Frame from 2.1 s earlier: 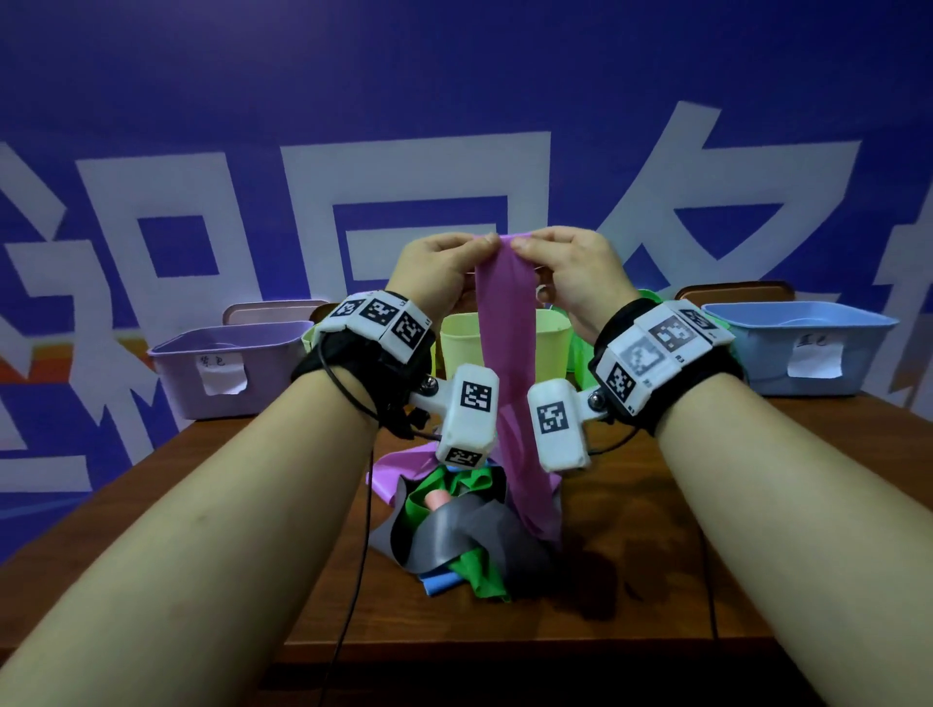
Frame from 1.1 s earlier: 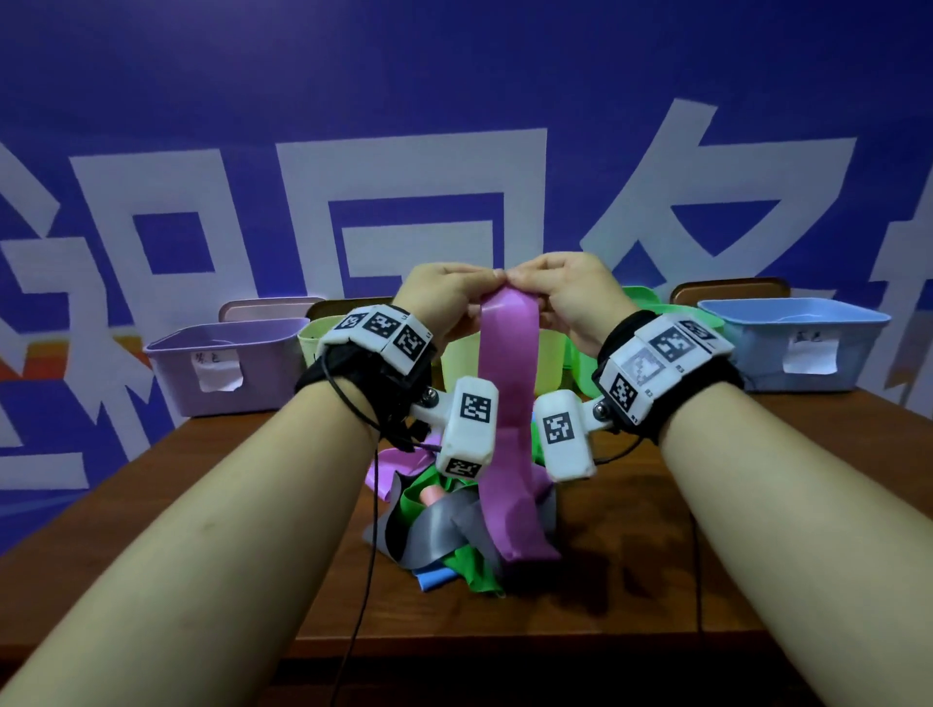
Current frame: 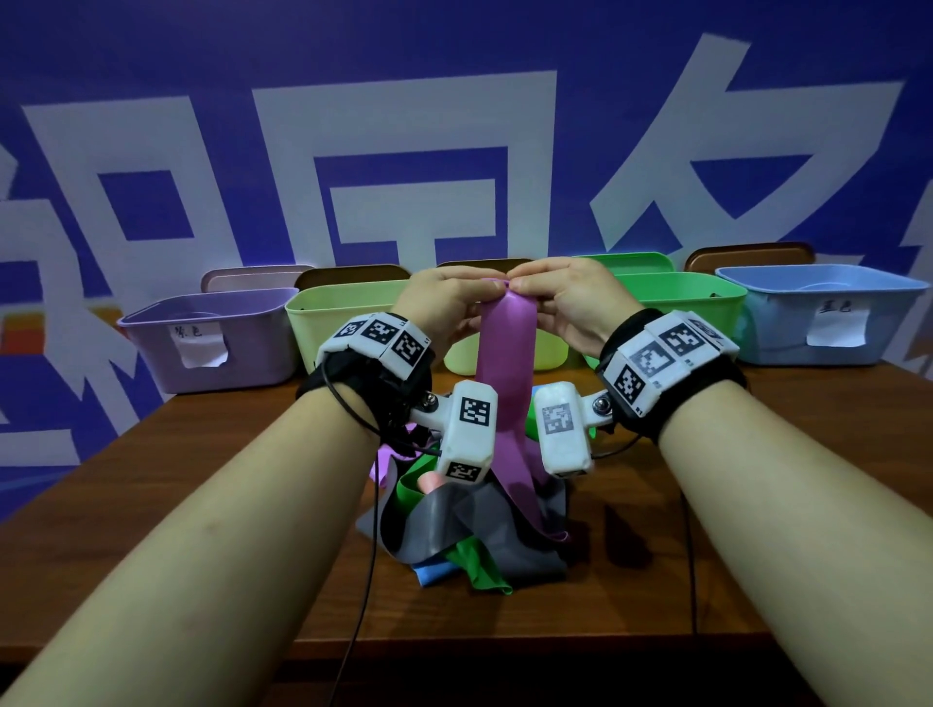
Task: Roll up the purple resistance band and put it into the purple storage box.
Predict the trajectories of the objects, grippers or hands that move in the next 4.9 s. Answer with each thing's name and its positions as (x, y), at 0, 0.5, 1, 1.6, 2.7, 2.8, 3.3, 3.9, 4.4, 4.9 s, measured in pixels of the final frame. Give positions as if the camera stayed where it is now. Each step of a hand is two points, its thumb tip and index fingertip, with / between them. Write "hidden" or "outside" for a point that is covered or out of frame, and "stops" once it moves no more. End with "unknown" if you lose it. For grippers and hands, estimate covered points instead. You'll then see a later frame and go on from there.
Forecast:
purple resistance band: (509, 402) (511, 404) (513, 404) (520, 405) (517, 403) (516, 403) (518, 385) (526, 360) (521, 354) (508, 348)
left hand: (502, 290)/(510, 283) (501, 296)/(506, 283) (501, 299)/(512, 281) (508, 300)/(514, 290) (506, 297)/(513, 286) (502, 292)/(512, 289) (504, 285)/(503, 275) (508, 255)/(510, 263) (502, 256)/(500, 250) (490, 260)/(491, 254)
right hand: (509, 288)/(505, 279) (518, 303)/(513, 286) (509, 299)/(504, 286) (520, 306)/(514, 283) (512, 302)/(506, 283) (513, 306)/(507, 286) (517, 285)/(513, 276) (519, 261)/(513, 251) (511, 241)/(513, 227) (509, 249)/(505, 239)

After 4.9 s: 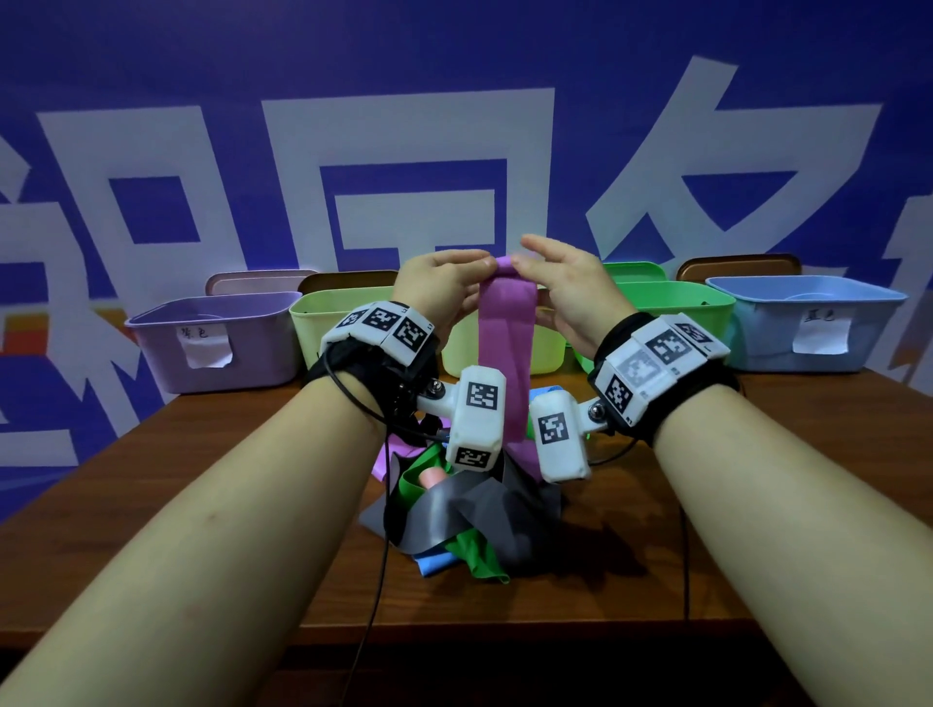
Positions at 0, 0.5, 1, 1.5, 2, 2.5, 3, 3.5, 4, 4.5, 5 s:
purple resistance band: (507, 350) (502, 342) (509, 331) (511, 328) (509, 327) (511, 324) (516, 319) (507, 314) (502, 308) (498, 300) (500, 307)
left hand: (491, 266)/(492, 261) (498, 271)/(499, 265) (505, 297)/(511, 282) (498, 284)/(502, 266) (500, 286)/(509, 276) (503, 283)/(510, 289) (506, 281)/(512, 297) (506, 295)/(505, 300) (488, 328)/(498, 308) (483, 316)/(496, 296) (498, 300)/(501, 312)
right hand: (509, 256)/(505, 247) (510, 267)/(505, 256) (518, 280)/(507, 266) (516, 262)/(504, 271) (510, 264)/(501, 271) (512, 289)/(511, 277) (511, 299)/(513, 289) (510, 297)/(505, 290) (508, 300)/(508, 293) (501, 307)/(507, 289) (502, 318)/(506, 277)

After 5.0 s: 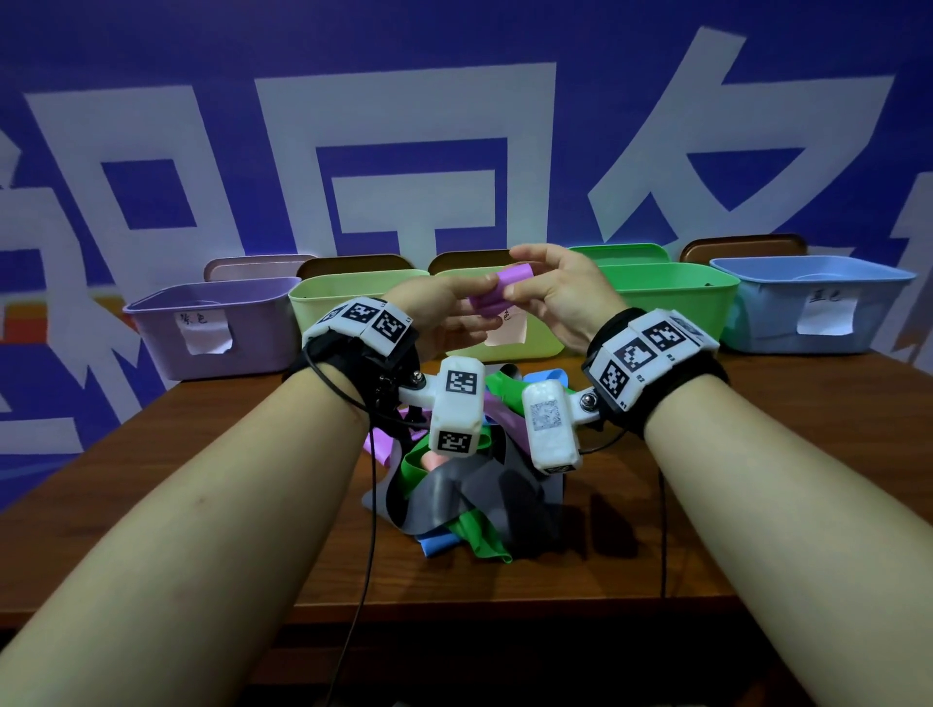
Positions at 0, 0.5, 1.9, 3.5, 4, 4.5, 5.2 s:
purple resistance band: (501, 287) (511, 276) (396, 95) (202, 277) (215, 303) (227, 324) (228, 331)
left hand: (499, 280)/(502, 292) (501, 272)/(501, 280) (396, 107)/(400, 107) (196, 284)/(193, 274) (215, 309)/(209, 306) (216, 322)/(225, 334) (218, 327)/(218, 326)
right hand: (503, 298)/(507, 257) (512, 267)/(503, 265) (398, 103)/(405, 98) (204, 282)/(204, 280) (232, 299)/(220, 291) (232, 316)/(232, 321) (238, 331)/(232, 334)

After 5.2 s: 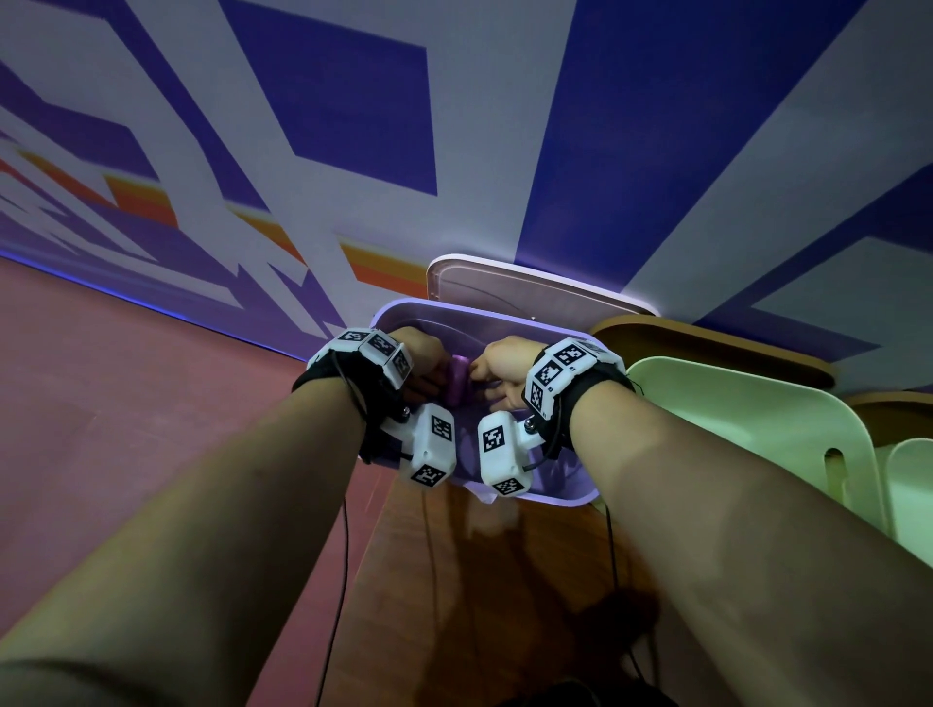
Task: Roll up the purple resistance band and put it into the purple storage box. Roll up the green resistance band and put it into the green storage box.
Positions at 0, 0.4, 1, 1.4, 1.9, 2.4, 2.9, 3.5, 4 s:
left hand: (442, 365)/(448, 383) (447, 326)/(451, 335) (879, 419)/(890, 446) outside outside outside outside outside outside
right hand: (472, 382)/(462, 381) (480, 355)/(475, 360) outside outside outside outside outside outside outside

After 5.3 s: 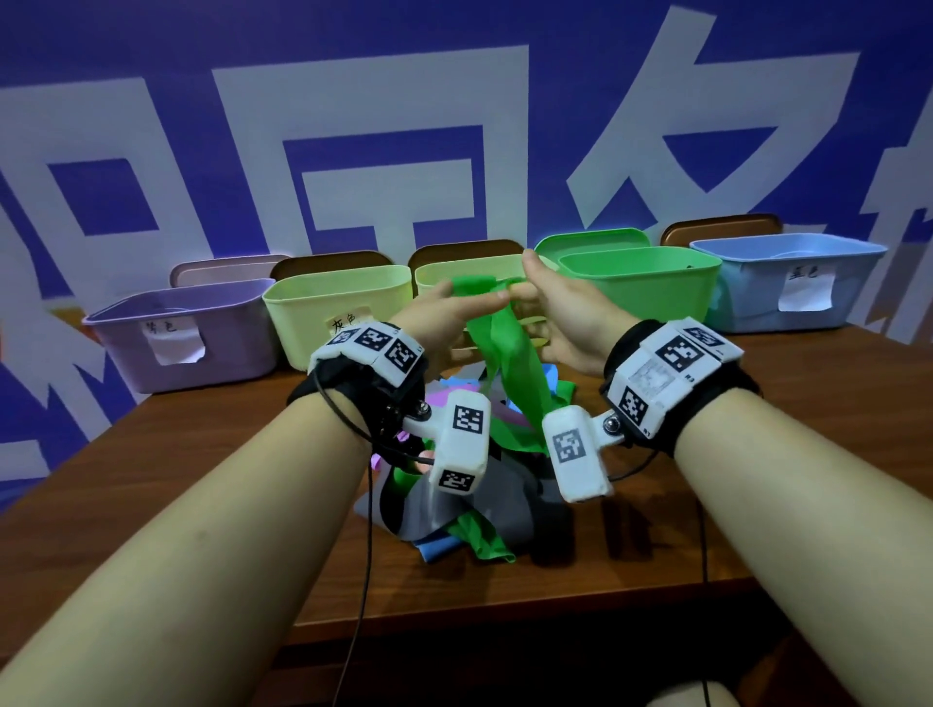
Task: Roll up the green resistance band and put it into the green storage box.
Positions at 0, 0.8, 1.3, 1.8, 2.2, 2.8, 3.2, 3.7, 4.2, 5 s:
green resistance band: (510, 357) (468, 322) (470, 325) (477, 313) (510, 265) (547, 350) (525, 409) (524, 431) stops
left hand: (518, 297)/(472, 291) (432, 280)/(448, 281) (432, 302)/(423, 338) (497, 206)/(484, 195) (496, 78)/(501, 104) (515, 110)/(513, 129) (502, 251)/(506, 257) (496, 290)/(498, 300) (489, 285)/(491, 298) (488, 301)/(492, 293)
right hand: (519, 253)/(489, 296) (494, 349)/(478, 359) (529, 281)/(531, 274) (515, 217)/(509, 214) (524, 107)/(516, 98) (530, 99)/(530, 134) (513, 243)/(513, 260) (500, 286)/(496, 299) (491, 288)/(491, 297) (496, 294)/(493, 293)

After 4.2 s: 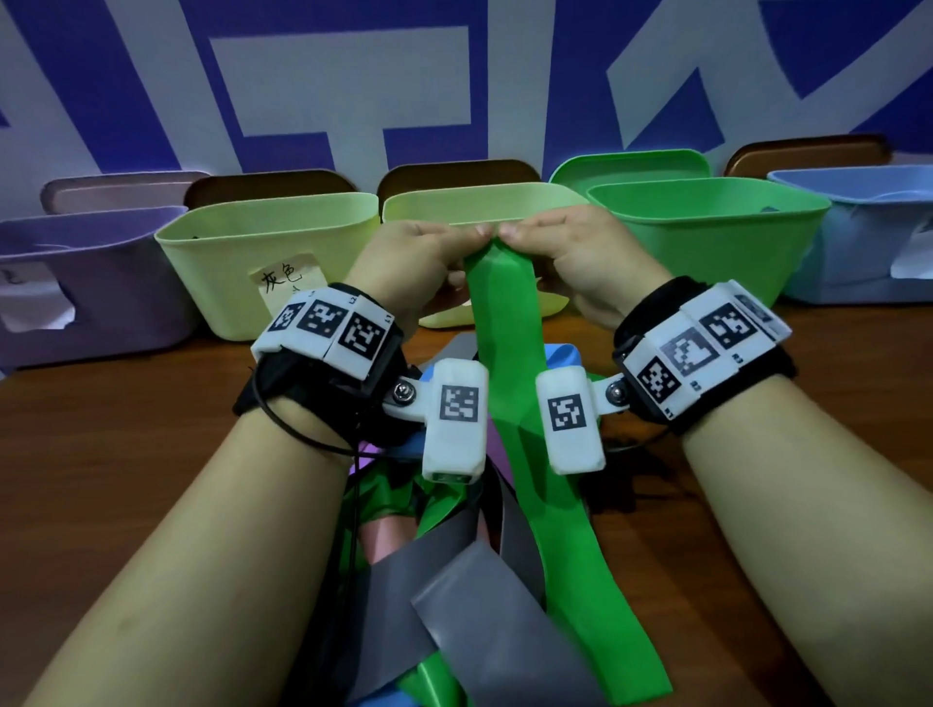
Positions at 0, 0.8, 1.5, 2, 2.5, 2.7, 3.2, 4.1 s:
green resistance band: (531, 459) (536, 451) (543, 445) (540, 440) (539, 422) (533, 415) (531, 405) (526, 357)
left hand: (491, 230)/(493, 252) (488, 256)/(495, 243) (493, 250)/(494, 241) (494, 240)/(499, 247) (500, 256)/(502, 230) (506, 251)/(509, 246) (495, 249)/(501, 237) (496, 246)/(499, 231)
right hand: (494, 233)/(493, 249) (500, 244)/(497, 244) (502, 239)/(491, 227) (510, 248)/(507, 237) (507, 240)/(504, 237) (513, 247)/(510, 233) (513, 251)/(498, 223) (509, 235)/(505, 237)

